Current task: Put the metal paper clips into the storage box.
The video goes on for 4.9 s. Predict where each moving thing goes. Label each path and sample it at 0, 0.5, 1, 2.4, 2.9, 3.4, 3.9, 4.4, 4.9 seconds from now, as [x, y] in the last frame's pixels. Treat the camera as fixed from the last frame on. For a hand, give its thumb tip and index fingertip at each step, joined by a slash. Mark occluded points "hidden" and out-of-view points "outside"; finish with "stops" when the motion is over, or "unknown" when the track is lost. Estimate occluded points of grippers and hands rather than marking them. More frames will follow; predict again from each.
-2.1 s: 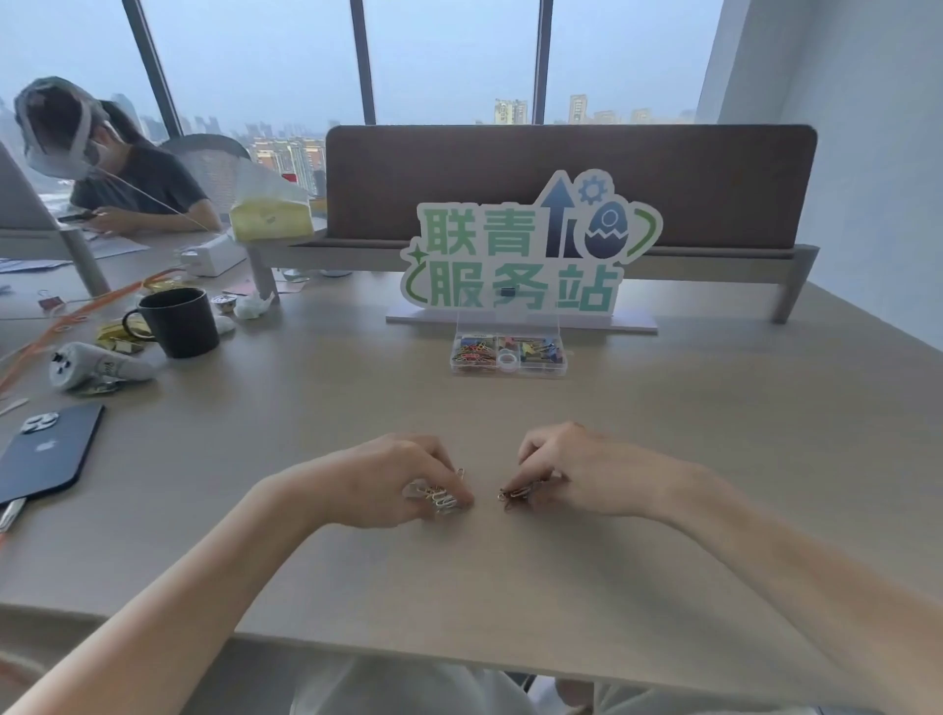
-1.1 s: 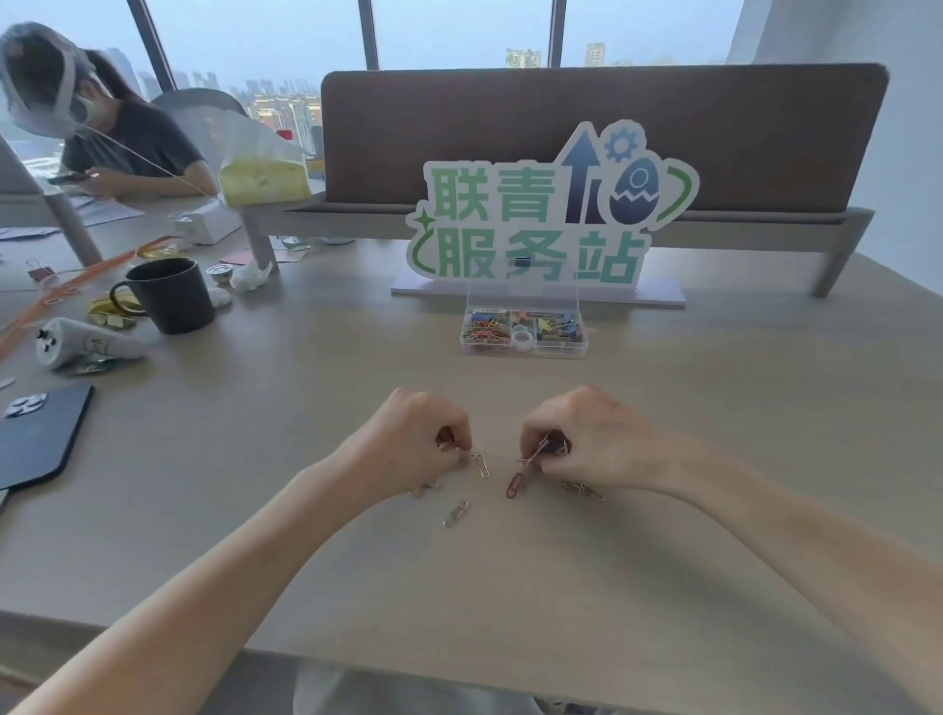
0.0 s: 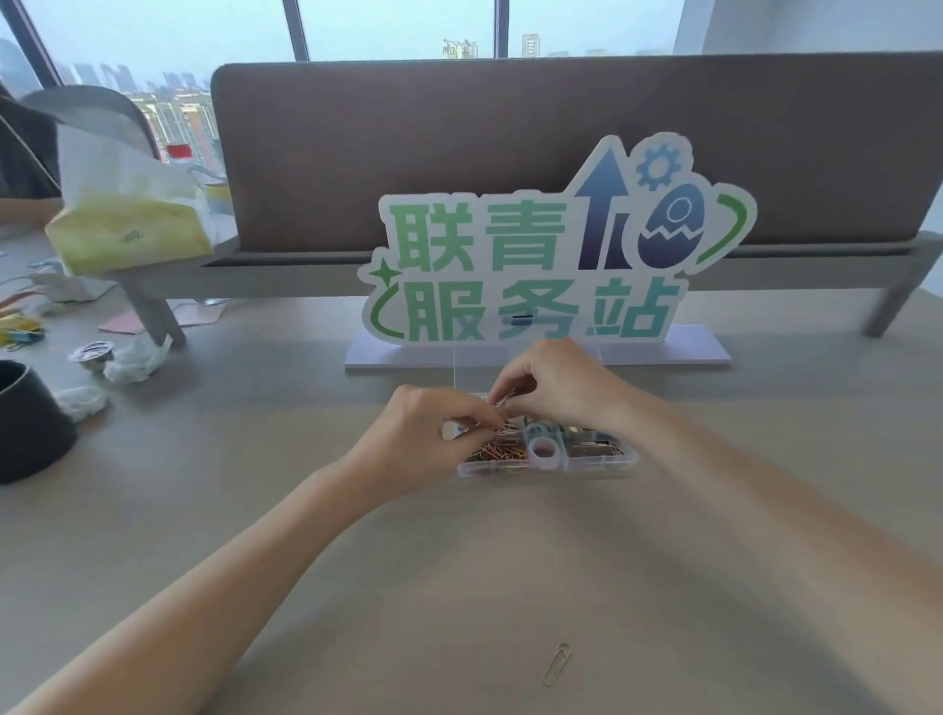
bunch of metal paper clips: [500, 404] [477, 429] [485, 427] hidden hidden hidden hidden hidden hidden
left hand: [489, 432]/[500, 425] [431, 411]/[444, 412] [448, 451]/[472, 452] [458, 447]/[468, 439] [479, 458]/[487, 414] [477, 458]/[478, 415] [447, 443]/[469, 417] [467, 507]/[484, 519] outside
right hand: [494, 413]/[489, 405] [482, 425]/[470, 405] [504, 423]/[487, 404] [511, 424]/[493, 391] [507, 420]/[491, 394] [503, 422]/[501, 392] [527, 409]/[508, 403] [611, 582]/[551, 599] outside

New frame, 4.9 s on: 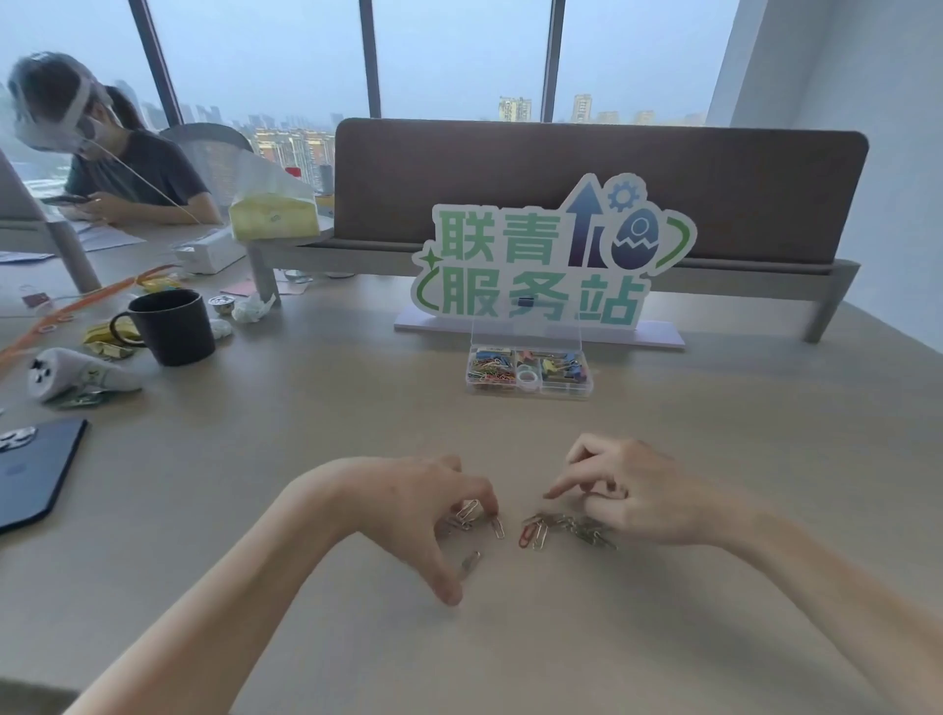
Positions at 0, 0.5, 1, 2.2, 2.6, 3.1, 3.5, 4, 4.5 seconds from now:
bunch of silver and yellow paper clips: [466, 517] [476, 524] [453, 509] [443, 532] [447, 530] [450, 503] [461, 399] [491, 360] [486, 355]
bunch of silver and red paper clips: [563, 529] [542, 528] [521, 532] [570, 550] [571, 544] [567, 527] [554, 420] [497, 357] [500, 357]
left hand: [462, 597]/[503, 515] [474, 540]/[496, 516] [450, 510]/[483, 487] [440, 531]/[465, 531] [436, 525]/[452, 529] [441, 504]/[451, 503] [453, 407]/[458, 406] [490, 368]/[496, 367] [484, 361]/[487, 364]
right hand: [573, 499]/[540, 500] [569, 540]/[549, 522] [536, 549]/[490, 504] [577, 542]/[557, 546] [577, 534]/[567, 543] [571, 521]/[565, 524] [541, 415]/[539, 414] [494, 350]/[489, 348] [503, 352]/[490, 344]

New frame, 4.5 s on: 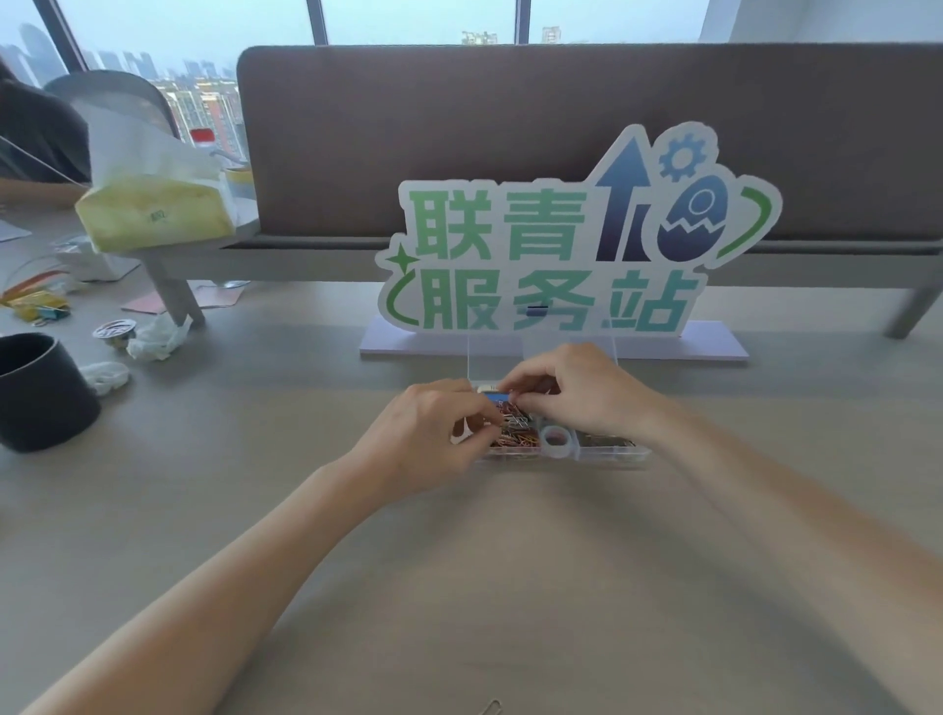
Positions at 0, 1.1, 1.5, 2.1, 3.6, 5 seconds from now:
left hand: [495, 427]/[498, 428] [493, 432]/[482, 437] [491, 447]/[486, 454] outside outside outside
right hand: [518, 402]/[498, 390] [510, 415]/[503, 396] [553, 409]/[532, 406] outside outside outside

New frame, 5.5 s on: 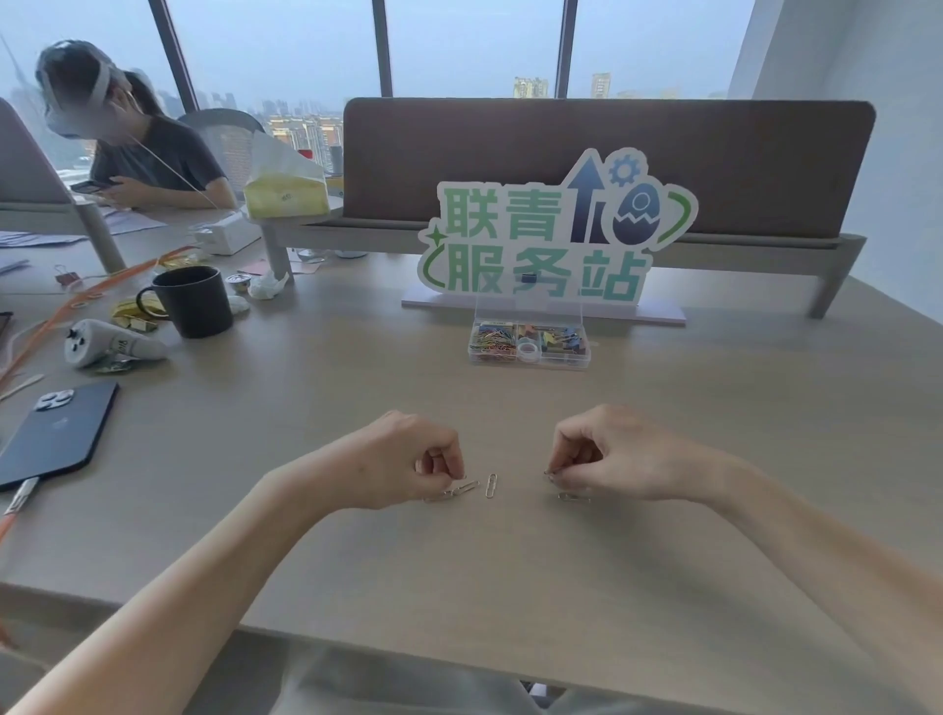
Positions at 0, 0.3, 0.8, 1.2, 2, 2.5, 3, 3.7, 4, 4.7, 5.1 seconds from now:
small bunch of silver paper clips: [454, 481] [471, 390] [484, 339] [485, 340] hidden hidden hidden hidden hidden hidden hidden
small bunch of silver paper clips: [551, 476] [542, 368] [504, 325] [498, 330] hidden hidden hidden hidden hidden hidden hidden
few silver paper clips: [469, 488] [469, 488] [469, 488] [469, 488] [469, 488] [461, 491] [454, 480] [468, 454] stops
silver paper clip: [573, 495] [573, 495] [573, 495] [573, 495] [573, 495] [562, 502] [513, 481] [522, 461] [532, 462] [540, 457] [540, 461]
left hand: [440, 478]/[458, 479] [461, 392]/[470, 386] [480, 340]/[485, 336] [479, 341]/[486, 337] [474, 440]/[471, 427] [450, 509]/[451, 472] [454, 474]/[461, 471] [468, 464]/[482, 446] [461, 453]/[477, 450] [461, 450]/[483, 450] [468, 458]/[468, 454]
right hand: [555, 480]/[556, 479] [542, 375]/[548, 372] [503, 325]/[503, 320] [502, 326]/[499, 327] [521, 364]/[518, 360] [550, 505]/[514, 465] [514, 484]/[522, 474] [521, 464]/[517, 458] [535, 458]/[541, 458] [543, 454]/[543, 444] [543, 459]/[535, 459]

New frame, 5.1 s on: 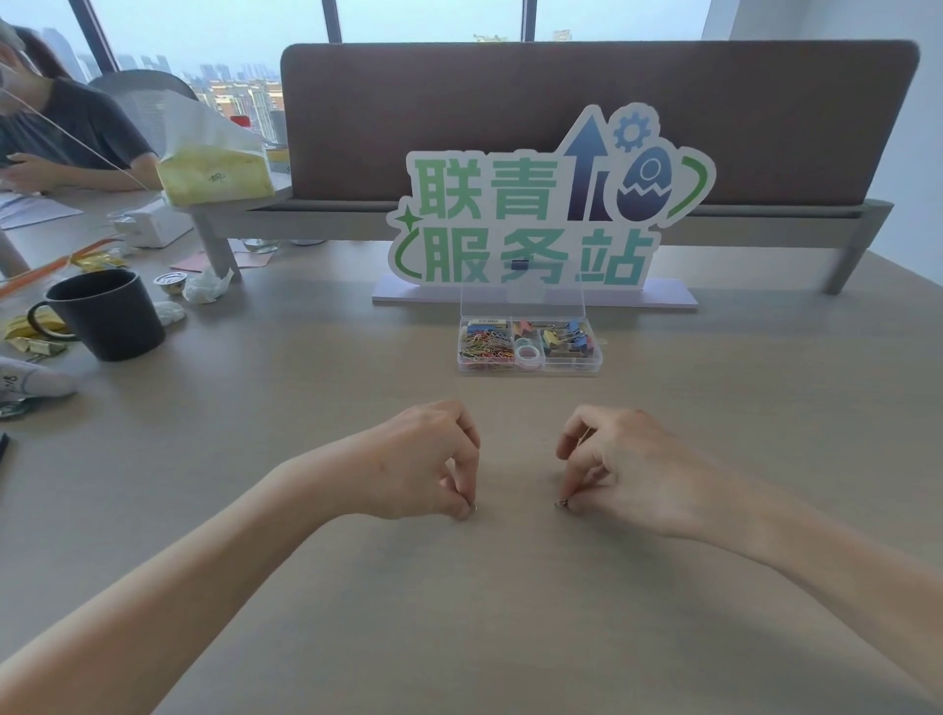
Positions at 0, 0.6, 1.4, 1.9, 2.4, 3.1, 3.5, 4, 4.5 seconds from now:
few silver paper clips: [471, 510] [472, 512] [476, 514] [478, 516] [467, 477] [481, 342] [484, 348] hidden hidden
silver paper clip: [561, 504] [562, 505] [560, 499] [557, 499] [545, 454] [496, 329] [496, 333] hidden hidden
left hand: [474, 513]/[474, 508] [464, 505]/[474, 506] [471, 507]/[476, 510] [461, 513]/[466, 512] [459, 475]/[471, 481] [474, 347]/[479, 344] [476, 350]/[479, 346] [454, 307]/[458, 303] [470, 313]/[462, 300]
right hand: [566, 505]/[557, 506] [566, 503]/[561, 504] [566, 494]/[562, 498] [562, 497]/[561, 497] [552, 456]/[547, 457] [500, 327]/[495, 325] [502, 335]/[499, 320] [502, 317]/[492, 310] [563, 279]/[577, 257]

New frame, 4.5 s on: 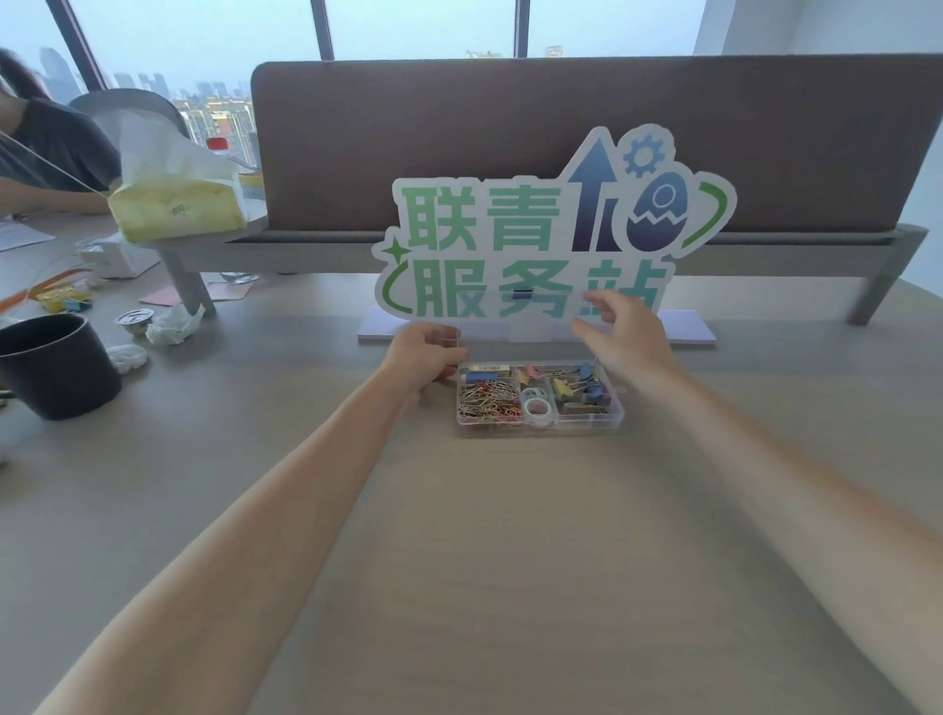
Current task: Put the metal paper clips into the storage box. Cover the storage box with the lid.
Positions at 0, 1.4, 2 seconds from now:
clear plastic storage box with hinged lid: [536, 392] [544, 409] [543, 411]
left hand: [466, 356]/[457, 340] [489, 387]/[479, 382] [480, 388]/[477, 398]
right hand: [570, 319]/[584, 293] [542, 420]/[550, 422] [539, 415]/[555, 432]

